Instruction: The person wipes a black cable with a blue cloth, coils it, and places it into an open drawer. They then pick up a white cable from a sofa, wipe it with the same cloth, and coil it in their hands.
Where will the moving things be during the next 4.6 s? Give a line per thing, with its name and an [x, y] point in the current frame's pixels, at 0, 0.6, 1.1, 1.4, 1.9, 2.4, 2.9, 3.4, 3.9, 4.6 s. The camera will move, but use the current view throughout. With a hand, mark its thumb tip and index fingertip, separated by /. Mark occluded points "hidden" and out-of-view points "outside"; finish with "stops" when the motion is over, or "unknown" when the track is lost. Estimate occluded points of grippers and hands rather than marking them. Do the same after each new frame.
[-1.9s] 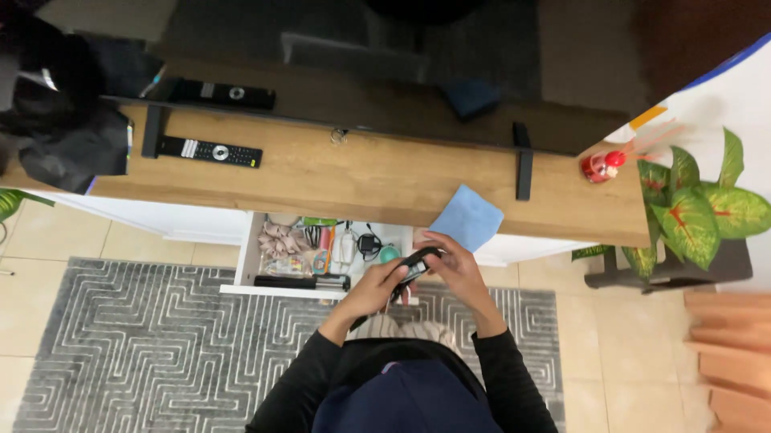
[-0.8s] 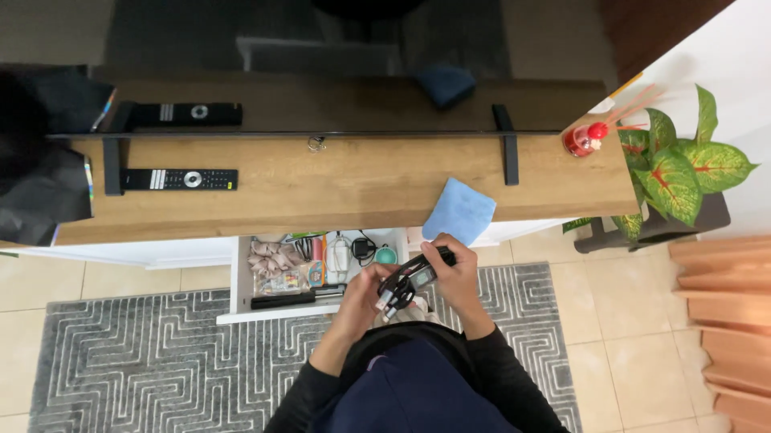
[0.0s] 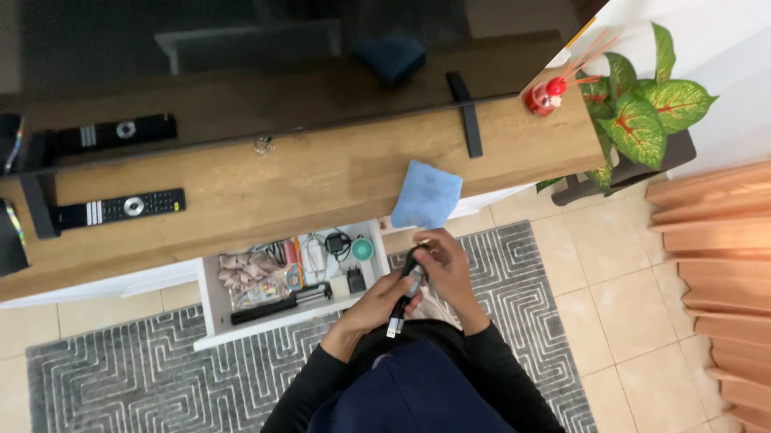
black cable: [410, 284] [348, 255] [335, 256] [365, 243] [385, 221] [377, 215] [377, 207] [391, 207] [400, 203] [395, 212]
blue cloth: [426, 196] [425, 220] [386, 225] [400, 178] [401, 167] stops
left hand: [410, 277]/[420, 289] [344, 252]/[358, 254] [332, 255]/[347, 253] [366, 245]/[378, 243] [369, 218]/[396, 214] [364, 214]/[388, 197] [373, 210]/[383, 189] [394, 216]/[392, 188] [370, 207]/[406, 180] [358, 220]/[398, 187]
right hand: [416, 250]/[418, 241] [431, 222]/[433, 219] [396, 221]/[396, 213] [416, 192]/[423, 170] [433, 198]/[419, 189] [419, 241]/[416, 226] [423, 239]/[427, 215] [468, 180]/[467, 167] [503, 143]/[501, 131] [545, 136]/[535, 141]

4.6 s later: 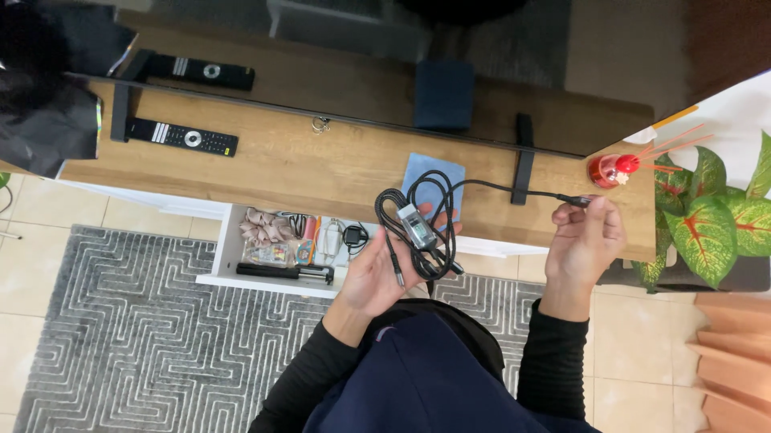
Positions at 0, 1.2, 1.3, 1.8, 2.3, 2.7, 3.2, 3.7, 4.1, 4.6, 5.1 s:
black cable: [419, 226] [527, 430] outside outside outside outside outside outside outside outside outside
left hand: [378, 223]/[429, 204] outside/[508, 397] outside outside outside outside outside outside outside outside [474, 426]/outside
right hand: [602, 202]/[589, 203] outside outside outside outside outside outside outside outside outside outside

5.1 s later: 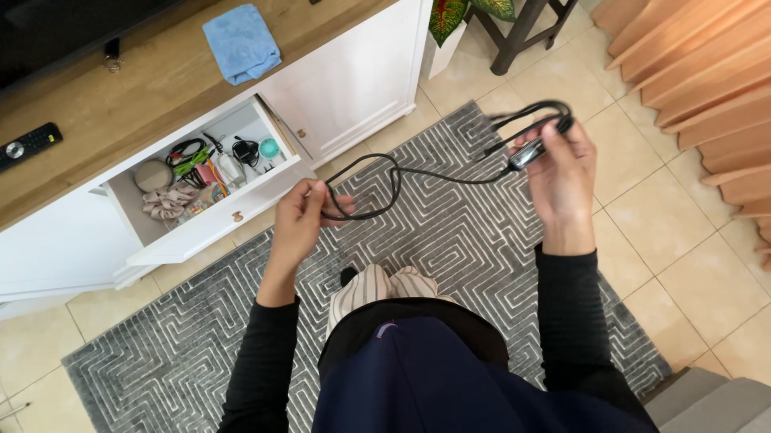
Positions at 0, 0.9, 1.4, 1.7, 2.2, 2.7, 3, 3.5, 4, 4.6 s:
black cable: [452, 171] [464, 172] [462, 144] [438, 110] [320, 87] [329, 108] [395, 155] [384, 158] [380, 185] [345, 154]
left hand: [319, 183]/[330, 196] [422, 188]/[437, 195] [462, 158]/[459, 116] [458, 124]/[459, 101] [328, 81]/[342, 73] [341, 114]/[328, 97] [391, 162]/[389, 167] [377, 148]/[400, 150] [381, 180]/[402, 170] [336, 141]/[361, 152]
right hand: [548, 125]/[542, 126] [494, 145]/[475, 156] [479, 117]/[468, 114] [457, 97]/[451, 88] [403, 166]/[376, 178] [411, 165]/[405, 155] [418, 152]/[420, 144] [426, 148]/[420, 158] [429, 130]/[420, 142] [385, 180]/[376, 193]

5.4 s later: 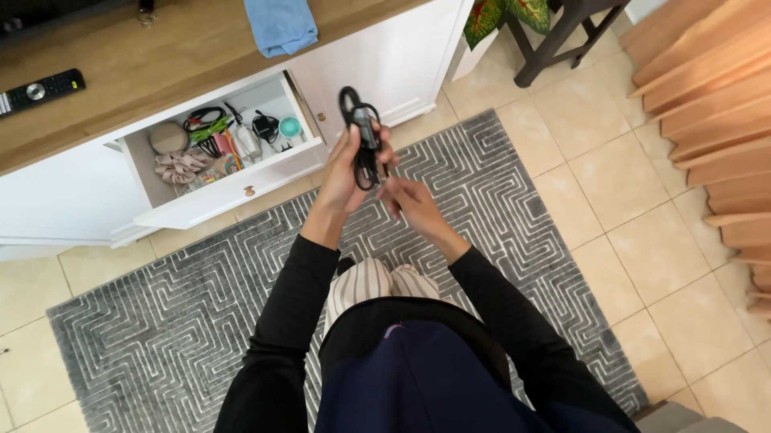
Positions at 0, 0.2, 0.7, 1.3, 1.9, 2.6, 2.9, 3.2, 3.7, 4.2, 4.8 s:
black cable: [361, 135] [333, 120] [388, 188] [377, 164] [341, 142] [406, 187] [383, 170] [382, 170] [352, 166] [338, 174] [358, 185]
left hand: [350, 124]/[377, 128] [340, 124]/[343, 110] [388, 197]/[386, 191] [378, 157]/[392, 151] [339, 133]/[351, 127] [396, 195]/[405, 186] [386, 171]/[396, 170] [380, 163]/[390, 149] [346, 155]/[360, 150] [327, 163]/[339, 158] [349, 176]/[364, 170]
right hand: [392, 176]/[380, 197] [390, 194]/[390, 196] [401, 171]/[408, 161] [405, 159]/[397, 157] [387, 214]/[384, 204] [435, 159]/[436, 150] [414, 165]/[406, 160] [403, 157]/[398, 159] [381, 187]/[379, 171] [383, 196]/[371, 195] [375, 184]/[395, 163]

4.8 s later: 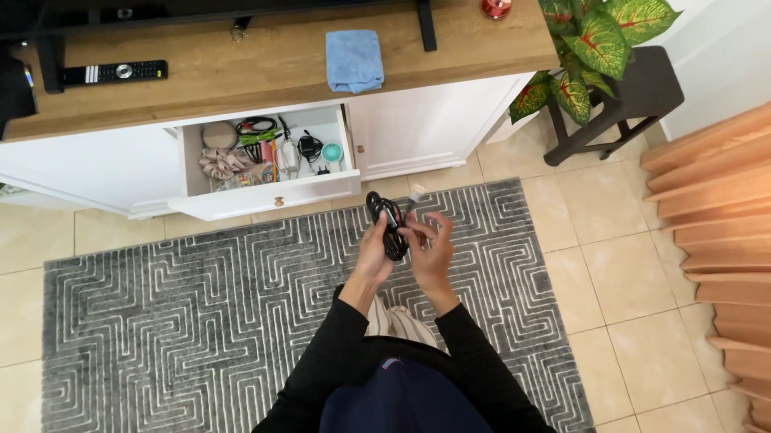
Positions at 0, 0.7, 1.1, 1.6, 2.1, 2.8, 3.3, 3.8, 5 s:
black cable: [387, 224] [377, 250] [357, 248] [370, 235] [386, 218] [392, 121] [369, 117] [320, 67] outside
left hand: [381, 213]/[396, 212] [388, 244]/[391, 251] [363, 245]/[362, 249] [357, 242]/[355, 234] [392, 216]/[391, 227] [416, 125]/[407, 137] [394, 111]/[391, 130] [331, 59]/[348, 66] outside
right hand: [405, 228]/[428, 214] [391, 257]/[390, 249] [374, 246]/[373, 250] [372, 224]/[371, 222] [397, 185]/[394, 183] [435, 129]/[435, 129] [426, 97]/[417, 97] [371, 61]/[372, 22] outside

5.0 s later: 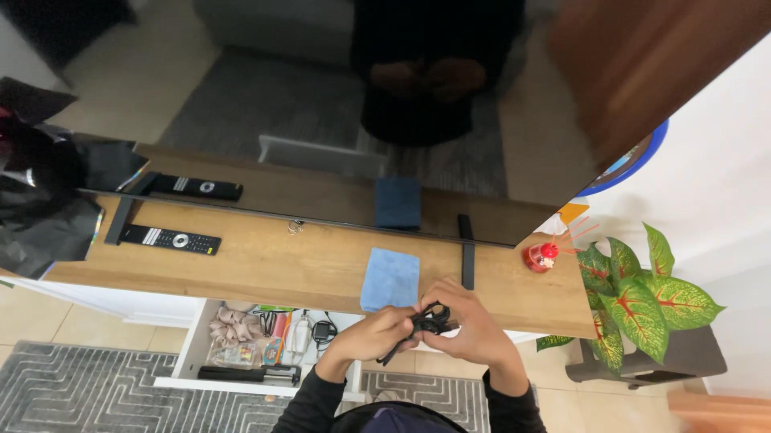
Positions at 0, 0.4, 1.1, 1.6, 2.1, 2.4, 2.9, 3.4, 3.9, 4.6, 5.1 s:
black cable: [424, 322] [408, 322] [361, 321] [339, 329] [340, 326] [349, 342] [347, 344] [340, 353] [321, 398] [322, 415] [312, 389]
left hand: [417, 317]/[412, 329] [412, 296]/[411, 290] [344, 297]/[371, 317] [323, 309]/[352, 329] [328, 316]/[347, 338] [348, 351]/[344, 330] [336, 359]/[326, 345] [321, 370]/[311, 346] [311, 401]/[308, 382] [303, 403]/[306, 398] [299, 369]/[300, 373]
right hand: [421, 333]/[424, 311] [411, 320]/[405, 299] [379, 302]/[372, 281] [349, 330]/[345, 322] [361, 333]/[368, 318] [358, 345]/[360, 332] [375, 336]/[369, 332] [381, 345]/[376, 344] [344, 406]/[353, 380] [330, 431]/[341, 406] [320, 402]/[330, 382]

